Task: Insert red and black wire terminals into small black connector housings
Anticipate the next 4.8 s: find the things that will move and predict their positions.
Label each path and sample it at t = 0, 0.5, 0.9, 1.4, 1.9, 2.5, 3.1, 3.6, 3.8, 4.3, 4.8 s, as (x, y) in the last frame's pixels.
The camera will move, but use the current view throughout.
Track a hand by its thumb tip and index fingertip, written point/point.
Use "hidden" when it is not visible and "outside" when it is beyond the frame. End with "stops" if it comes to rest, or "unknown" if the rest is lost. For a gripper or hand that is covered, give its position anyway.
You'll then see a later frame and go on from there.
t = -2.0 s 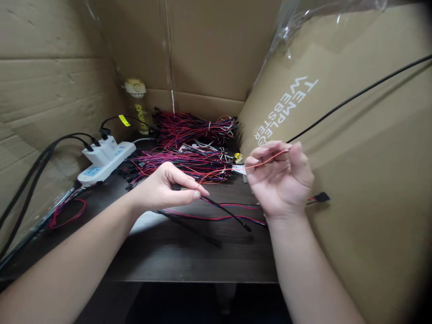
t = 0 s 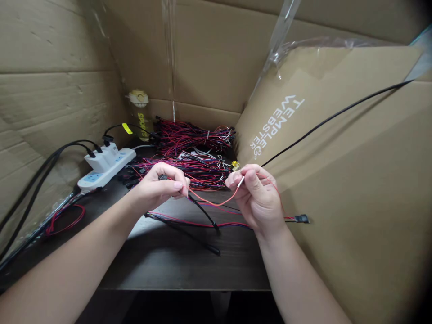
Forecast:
red, black and orange wire harness: (206, 200) (201, 205) (197, 206) (199, 208) (201, 196) (201, 202) (206, 194) (215, 194) (215, 195) (217, 197) (220, 193)
left hand: (187, 187)/(187, 197) (191, 179)/(196, 185) (187, 171)/(192, 168) (208, 188)/(198, 199) (207, 188)/(196, 200) (206, 190)/(197, 200) (202, 175)/(202, 172) (211, 196)/(203, 192) (211, 196)/(209, 191) (212, 201)/(216, 198) (207, 197)/(214, 195)
right hand: (251, 170)/(244, 172) (230, 174)/(230, 180) (226, 175)/(224, 181) (203, 182)/(205, 187) (212, 173)/(211, 177) (207, 184)/(202, 178) (216, 176)/(214, 181) (221, 174)/(219, 182) (224, 176)/(221, 183) (231, 174)/(225, 184) (230, 175)/(223, 183)

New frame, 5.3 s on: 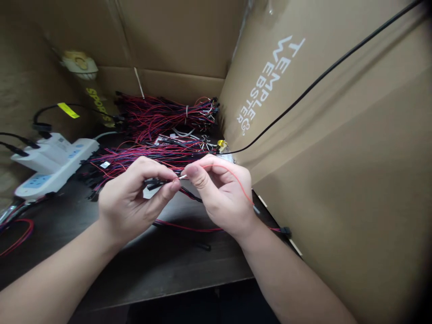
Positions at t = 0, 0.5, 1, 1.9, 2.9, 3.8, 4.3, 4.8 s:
red, black and orange wire harness: (187, 184) (183, 196) (184, 197) (180, 191) (180, 192) (183, 191) (180, 192) (174, 190)
left hand: (179, 184)/(177, 180) (175, 197)/(182, 198) (182, 189)/(184, 182) (172, 177)/(182, 186) (176, 188)/(178, 196) (177, 179)/(183, 190) (180, 186)/(175, 200) (170, 179)/(174, 194)
right hand: (182, 167)/(185, 180) (176, 175)/(186, 187) (200, 164)/(200, 180) (201, 172)/(202, 186) (193, 169)/(194, 184) (200, 165)/(198, 181) (190, 169)/(190, 185) (196, 166)/(195, 183)

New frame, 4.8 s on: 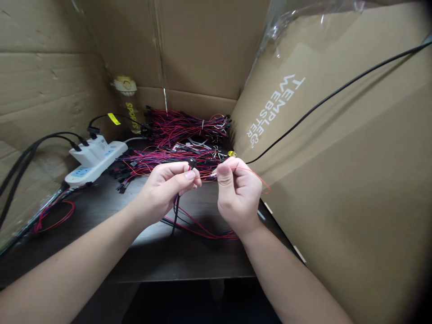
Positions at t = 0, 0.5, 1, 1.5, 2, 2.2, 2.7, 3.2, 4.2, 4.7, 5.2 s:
red, black and orange wire harness: (200, 182) (199, 184) (194, 196) (197, 194) (197, 184) (198, 183) (195, 180) stops
left hand: (199, 173)/(199, 186) (195, 173)/(194, 187) (191, 191)/(188, 205) (196, 194)/(190, 208) (194, 175)/(190, 189) (192, 170)/(188, 185) (194, 170)/(190, 186) (196, 174)/(193, 190) (192, 179)/(193, 190) (191, 175)/(193, 185) (189, 181)/(192, 188)
right hand: (218, 164)/(215, 178) (214, 169)/(213, 182) (203, 186)/(208, 195) (210, 179)/(212, 187) (213, 175)/(215, 184) (212, 168)/(214, 181) (199, 173)/(199, 179) (202, 174)/(201, 184) (201, 175)/(200, 181) (198, 172)/(197, 177) (195, 173)/(203, 176)

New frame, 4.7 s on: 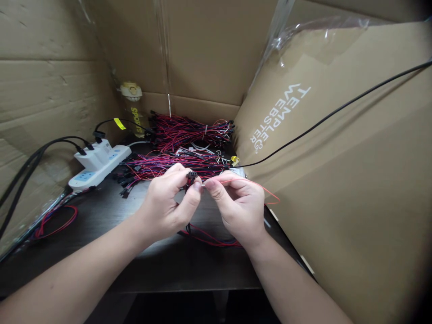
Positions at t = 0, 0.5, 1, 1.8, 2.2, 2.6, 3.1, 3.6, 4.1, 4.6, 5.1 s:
red, black and orange wire harness: (202, 187) (200, 190) (200, 192) (205, 193) (203, 196) (207, 191) (198, 193) (180, 205) (174, 106) (182, 165) (185, 173)
left hand: (198, 183)/(200, 193) (196, 189)/(199, 196) (208, 196)/(208, 195) (203, 195)/(202, 195) (199, 196)/(198, 197) (203, 199)/(201, 186) (191, 166)/(196, 163) (179, 162)/(192, 158) (138, 152)/(134, 172) (150, 157)/(144, 164) (150, 151)/(150, 157)
right hand: (205, 180)/(204, 185) (203, 181)/(210, 184) (210, 184)/(219, 200) (221, 188)/(230, 202) (224, 191)/(231, 208) (232, 184)/(237, 199) unknown

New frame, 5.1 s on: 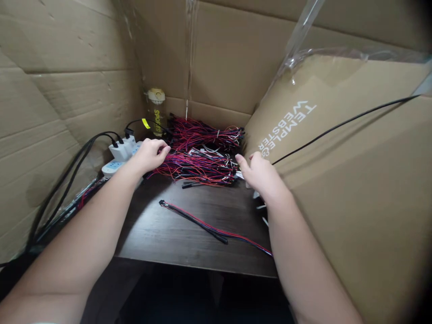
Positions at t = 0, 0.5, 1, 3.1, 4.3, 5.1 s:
red, black and orange wire harness: (211, 229) (211, 229) (210, 189) (169, 183) (164, 196) (189, 200)
left hand: (170, 149)/(169, 154) (201, 173)/(198, 181) (175, 144)/(180, 162) (144, 128)/(147, 132) (166, 134)/(167, 140) (182, 141)/(181, 148)
right hand: (235, 158)/(246, 162) (236, 241)/(239, 234) (239, 195)/(244, 205) (202, 205)/(204, 208) (195, 210)/(203, 211) (195, 209)/(203, 210)

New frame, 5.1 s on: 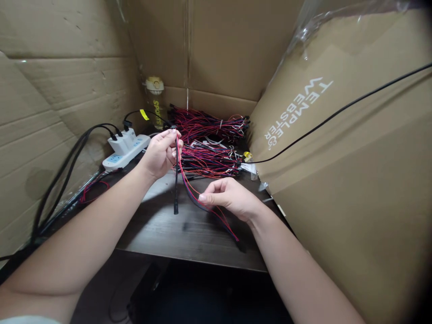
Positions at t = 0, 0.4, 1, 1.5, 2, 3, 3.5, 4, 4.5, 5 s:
red, black and orange wire harness: (189, 191) (199, 198) (209, 211) (200, 214) (195, 213) (197, 207) (194, 208) (188, 211) stops
left hand: (181, 129)/(179, 137) (201, 147)/(199, 153) (204, 160)/(224, 168) (211, 159)/(207, 175) (215, 172)/(208, 185) (215, 183)/(204, 199) (215, 190)/(203, 195) (213, 182)/(201, 186) (209, 180)/(210, 180) (212, 183)/(200, 178)
right hand: (196, 200)/(204, 202) (199, 204)/(206, 200) (208, 181)/(207, 183) (211, 185)/(224, 187) (206, 203)/(212, 185) (213, 192)/(220, 193) (210, 187)/(217, 189) (210, 177)/(214, 185) (210, 181)/(213, 188) (210, 183)/(214, 191)

